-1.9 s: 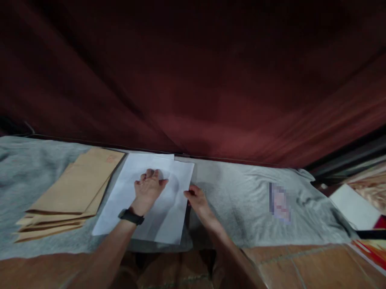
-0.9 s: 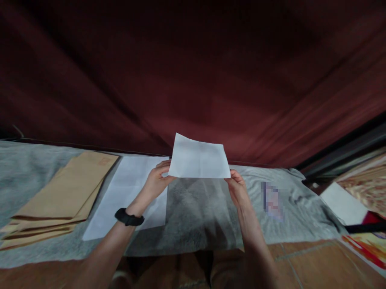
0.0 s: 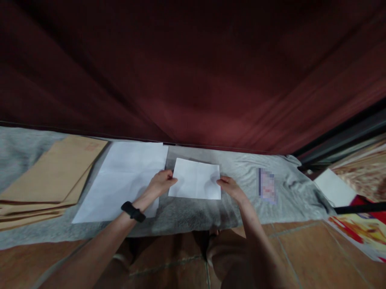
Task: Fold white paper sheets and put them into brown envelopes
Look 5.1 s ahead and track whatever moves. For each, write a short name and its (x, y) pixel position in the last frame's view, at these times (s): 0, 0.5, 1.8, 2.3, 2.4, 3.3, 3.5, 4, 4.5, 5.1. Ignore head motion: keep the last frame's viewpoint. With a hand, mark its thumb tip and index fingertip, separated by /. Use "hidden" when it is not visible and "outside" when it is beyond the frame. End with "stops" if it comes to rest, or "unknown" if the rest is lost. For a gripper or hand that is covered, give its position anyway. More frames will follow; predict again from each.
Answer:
white paper sheet: (196, 179) (199, 166) (199, 173) stops
left hand: (176, 180)/(171, 183) (179, 169)/(174, 170) (182, 174)/(174, 181) (180, 173)/(174, 177) (180, 171)/(175, 175) (180, 170)/(176, 175) (180, 170)/(177, 174) (179, 170)/(176, 174) (179, 169)/(176, 172) (180, 169)/(176, 169)
right hand: (217, 182)/(218, 188) (222, 174)/(223, 172) (216, 180)/(216, 187) (215, 179)/(217, 183) (215, 178)/(217, 181) (215, 174)/(219, 176) (215, 173)/(219, 175) (215, 172)/(220, 171) (216, 170)/(220, 167) (199, 173)/(202, 163)

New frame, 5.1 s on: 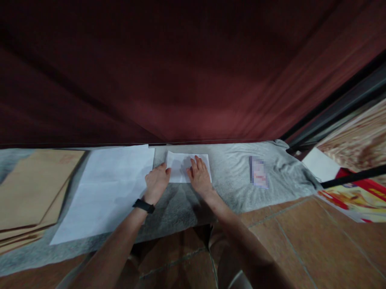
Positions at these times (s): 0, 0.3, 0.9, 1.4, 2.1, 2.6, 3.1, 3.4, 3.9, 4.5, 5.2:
white paper sheet: (188, 168) (188, 168) (187, 168) (187, 168) (187, 168) (187, 168) (190, 166) (198, 138) (182, 182) (182, 175) (182, 171)
left hand: (169, 170)/(165, 170) (168, 169)/(164, 168) (184, 173)/(183, 163) (182, 174)/(178, 162) (179, 175)/(176, 163) (179, 175)/(175, 163) (179, 173)/(174, 162) (162, 156)/(160, 145) (186, 191)/(191, 181) (175, 189)/(177, 186) (169, 174)/(167, 177)
right hand: (189, 170)/(192, 160) (186, 174)/(190, 163) (188, 174)/(190, 163) (204, 168)/(208, 160) (187, 168)/(191, 159) (209, 166)/(212, 161) (205, 162)/(206, 166) (211, 158)/(207, 156) (191, 207)/(180, 199) (195, 187)/(192, 188) (194, 171)/(197, 169)

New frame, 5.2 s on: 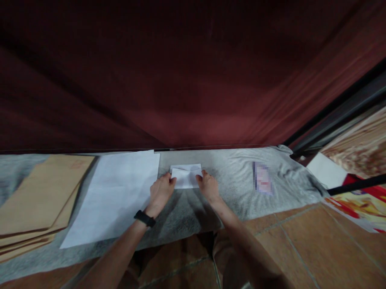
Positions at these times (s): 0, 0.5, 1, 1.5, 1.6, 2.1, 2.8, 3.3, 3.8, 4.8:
white paper sheet: (186, 176) (186, 175) (186, 175) (186, 175) (186, 175) (186, 175) (189, 175) (188, 174) (187, 175) (201, 160)
left hand: (174, 179)/(171, 182) (173, 175)/(171, 177) (173, 174)/(170, 174) (174, 173)/(170, 173) (174, 173)/(170, 172) (187, 176)/(185, 167) (188, 180)/(180, 167) (183, 180)/(180, 168) (182, 180)/(177, 168) (186, 172)/(184, 163)
right hand: (198, 176)/(201, 174) (198, 172)/(202, 169) (198, 170)/(201, 167) (183, 178)/(185, 169) (183, 179)/(185, 169) (187, 180)/(186, 169) (199, 175)/(201, 165) (185, 179)/(186, 168) (197, 176)/(200, 166) (211, 163)/(208, 163)

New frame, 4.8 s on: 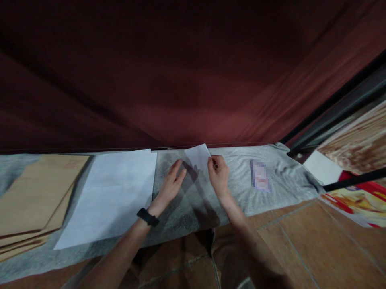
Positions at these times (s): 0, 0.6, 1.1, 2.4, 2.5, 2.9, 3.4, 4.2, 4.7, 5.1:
white paper sheet: (198, 158) (192, 172) (188, 184) (187, 181) stops
left hand: (184, 171)/(182, 161) (183, 170)/(185, 170) (181, 178)/(182, 174) (184, 186)/(177, 173) (183, 186)/(176, 173) (182, 186)/(175, 173) (179, 188)/(176, 174) (179, 191)/(175, 176) (188, 196)/(181, 179) (185, 197)/(176, 180)
right hand: (208, 161)/(205, 161) (189, 177)/(180, 174) (187, 180)/(180, 176) (193, 184)/(195, 172) (195, 183)/(198, 172) (201, 182)/(205, 171) (183, 188)/(185, 176) (194, 184)/(197, 172) (196, 184)/(198, 172) (201, 184)/(202, 172)

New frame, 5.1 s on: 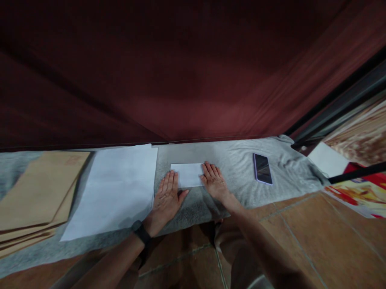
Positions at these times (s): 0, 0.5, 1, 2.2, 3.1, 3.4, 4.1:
left hand: (187, 191)/(177, 175) (185, 190)/(179, 175) (184, 190)/(179, 175) (179, 189)/(186, 180) (186, 184)/(193, 174) (186, 183)/(192, 171) (187, 183)/(195, 171)
right hand: (202, 177)/(203, 166) (188, 181)/(187, 169) (185, 181)/(187, 169) (203, 171)/(203, 167) (200, 168)/(200, 169) stops

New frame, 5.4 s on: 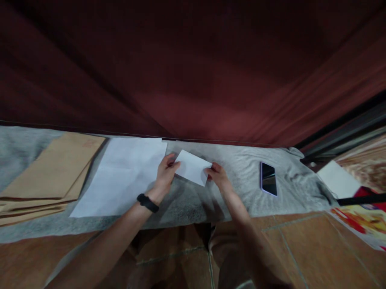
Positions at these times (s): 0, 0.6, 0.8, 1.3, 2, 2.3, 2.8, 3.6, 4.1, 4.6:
white paper sheet: (193, 167) (193, 174) (193, 175) (193, 174) (194, 174) (195, 175) (194, 175) (194, 175) (193, 175) (191, 176)
left hand: (182, 164)/(178, 156) (181, 177)/(183, 168) (179, 176)/(182, 166) (197, 180)/(192, 166) (189, 180)/(183, 166) (188, 180)/(184, 166) (187, 181)/(184, 167) (187, 181)/(183, 167) (185, 181)/(183, 167) (199, 193)/(199, 178)
right hand: (206, 170)/(207, 170) (197, 173)/(195, 164) (188, 180)/(189, 168) (193, 182)/(192, 169) (203, 178)/(206, 167) (203, 176)/(205, 165) (194, 182)/(196, 169) (203, 180)/(206, 168) (206, 179)/(208, 168) (204, 178)/(204, 167)

